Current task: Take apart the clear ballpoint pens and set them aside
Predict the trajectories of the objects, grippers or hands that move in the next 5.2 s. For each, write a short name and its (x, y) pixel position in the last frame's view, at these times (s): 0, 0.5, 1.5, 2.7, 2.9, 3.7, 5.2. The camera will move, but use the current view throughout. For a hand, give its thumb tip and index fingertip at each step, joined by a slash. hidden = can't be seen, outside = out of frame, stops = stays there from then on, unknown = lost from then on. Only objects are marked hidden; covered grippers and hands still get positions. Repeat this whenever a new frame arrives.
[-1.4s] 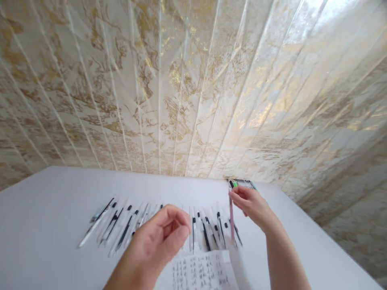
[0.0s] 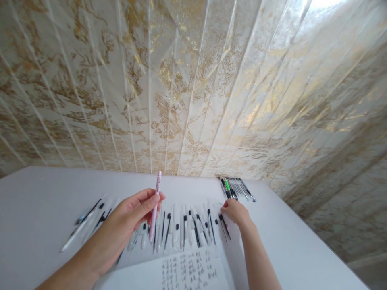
pink pen: (155, 205) (154, 201) (152, 195) (152, 198) (152, 197) (155, 200) (146, 196)
black ink refill: (223, 229) (222, 219) (164, 224) (168, 226) (167, 227) (165, 222) hidden
left hand: (162, 196)/(162, 206) (158, 191)/(162, 195) (152, 187)/(155, 193) (154, 190)/(155, 196) (155, 190)/(154, 197) (160, 193)/(159, 201) (144, 194)/(147, 194)
right hand: (221, 210)/(224, 208) (220, 201)/(222, 206) (178, 230)/(175, 233) (179, 231)/(174, 230) (180, 230)/(175, 229) (175, 225)/(172, 227) (183, 203)/(187, 204)

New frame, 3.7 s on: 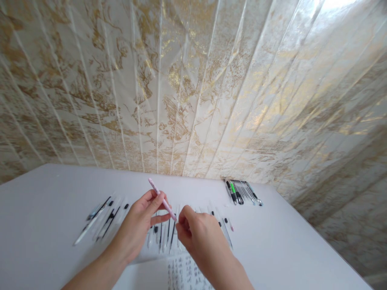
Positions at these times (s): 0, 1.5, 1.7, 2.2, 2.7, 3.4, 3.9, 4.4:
pink pen: (162, 199) (152, 195) (154, 196) (150, 195) (154, 197) (154, 195) (153, 193) (163, 197)
small pale pen tip: hidden (191, 202) (186, 204) (180, 205) (182, 205) (180, 206) hidden hidden
left hand: (167, 192)/(166, 200) (152, 193)/(155, 193) (154, 192)/(158, 194) (154, 190)/(154, 195) (159, 193)/(160, 194) (160, 193)/(160, 193) (158, 189)/(157, 190) (168, 196)/(169, 196)
right hand: (182, 225)/(179, 227) (191, 203)/(194, 205) (187, 205)/(188, 209) (184, 206)/(180, 210) (183, 205)/(181, 210) (181, 204)/(179, 213) (178, 208)/(177, 218) (163, 220)/(165, 222)

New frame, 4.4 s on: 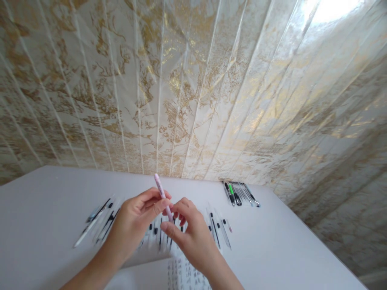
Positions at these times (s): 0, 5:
pink pen: (164, 198) (204, 257)
left hand: (169, 197)/(169, 197) (174, 238)/(184, 224)
right hand: (164, 221)/(165, 222) (191, 229)/(192, 235)

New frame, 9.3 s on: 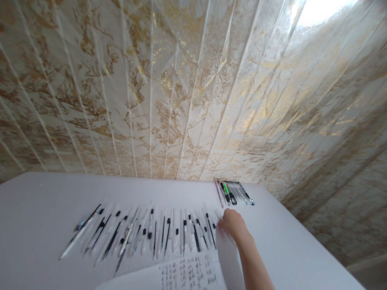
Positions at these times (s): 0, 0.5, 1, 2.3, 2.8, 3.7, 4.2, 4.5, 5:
clear ballpoint pen barrel: hidden (171, 246) (150, 254) (137, 221) (159, 223) (153, 230) (155, 231) stops
black ink refill: hidden (169, 267) (121, 207) hidden hidden hidden hidden hidden hidden
black pen tip: hidden hidden hidden (159, 231) (170, 217) (164, 228) (166, 229) (165, 230) (163, 231)

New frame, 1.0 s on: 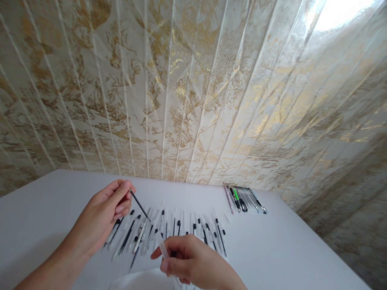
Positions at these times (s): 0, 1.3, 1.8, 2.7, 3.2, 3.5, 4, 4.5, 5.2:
clear ballpoint pen barrel: (164, 253) (154, 220) (173, 224) (168, 230) (170, 232) (172, 234) (171, 233) (170, 231) (173, 234)
black pen tip: hidden (174, 231) (185, 218) (179, 229) stops
left hand: (137, 181)/(135, 193) (156, 198)/(162, 213) (172, 228)/(172, 242) (171, 235)/(174, 244) (173, 233)/(175, 243) (174, 235)/(176, 246) (174, 235)/(176, 246) (172, 233)/(172, 247) (173, 237)/(174, 249)
right hand: (160, 271)/(153, 262) (171, 230)/(164, 223) (186, 212)/(187, 219) (175, 231)/(170, 229) (178, 230)/(177, 236) (178, 228)/(182, 241) (180, 227)/(184, 241) (181, 224)/(182, 238) (180, 221)/(187, 246)

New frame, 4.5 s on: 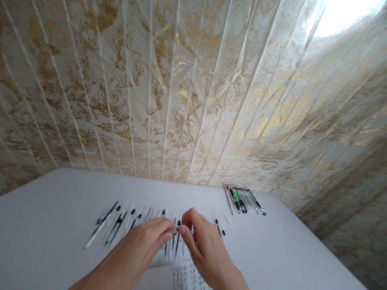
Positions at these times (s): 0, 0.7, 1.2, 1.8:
black pen tip: (178, 229) (179, 229) (180, 229) (179, 220)
right hand: (182, 223)/(183, 237) (181, 220)/(187, 245) (185, 223)/(182, 234) (211, 206)/(213, 216)

